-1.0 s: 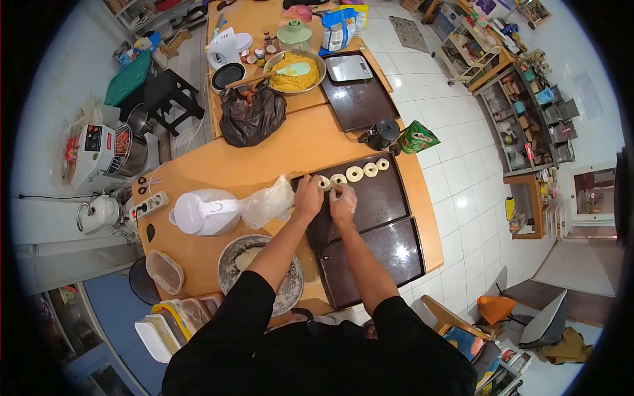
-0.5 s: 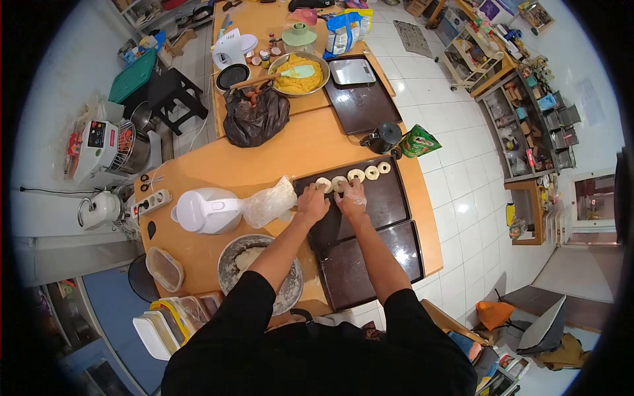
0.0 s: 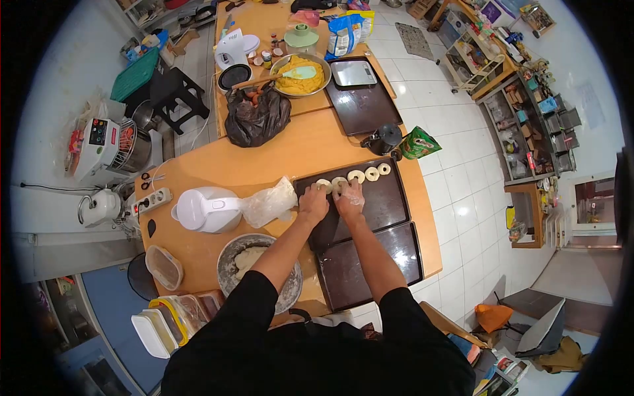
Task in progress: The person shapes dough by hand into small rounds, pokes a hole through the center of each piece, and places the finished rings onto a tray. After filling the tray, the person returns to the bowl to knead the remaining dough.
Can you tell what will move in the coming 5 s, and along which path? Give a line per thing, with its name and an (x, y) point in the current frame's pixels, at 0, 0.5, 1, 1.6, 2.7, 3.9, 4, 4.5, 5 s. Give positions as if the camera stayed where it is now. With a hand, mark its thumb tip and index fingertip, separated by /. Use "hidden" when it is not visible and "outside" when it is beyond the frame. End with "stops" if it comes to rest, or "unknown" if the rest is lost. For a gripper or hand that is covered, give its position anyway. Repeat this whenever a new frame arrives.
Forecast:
left hand: (326, 201)/(322, 187) (322, 196)/(321, 186) (324, 193)/(324, 185) (324, 191)/(324, 186) (319, 195)/(319, 187) (322, 209)/(316, 193) (319, 223)/(313, 206) (267, 271)/(256, 255) (248, 285)/(234, 270)
right hand: (335, 191)/(340, 181) (333, 191)/(340, 182) (337, 186)/(343, 178) (338, 191)/(340, 179) (335, 195)/(329, 183) (324, 205)/(330, 191) (320, 217)/(326, 199) (288, 264)/(290, 244) (262, 289)/(258, 270)

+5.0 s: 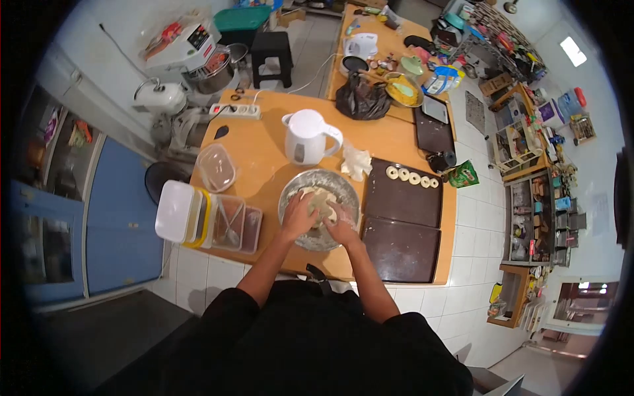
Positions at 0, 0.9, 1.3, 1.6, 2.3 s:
left hand: (315, 208)/(311, 189) (321, 218)/(333, 200) (325, 219)/(333, 203) (326, 219)/(331, 204) (315, 195)/(317, 188)
right hand: (324, 217)/(329, 200) (333, 216)/(336, 211) (327, 222)/(331, 222) (328, 221)/(333, 225) (345, 207)/(341, 203)

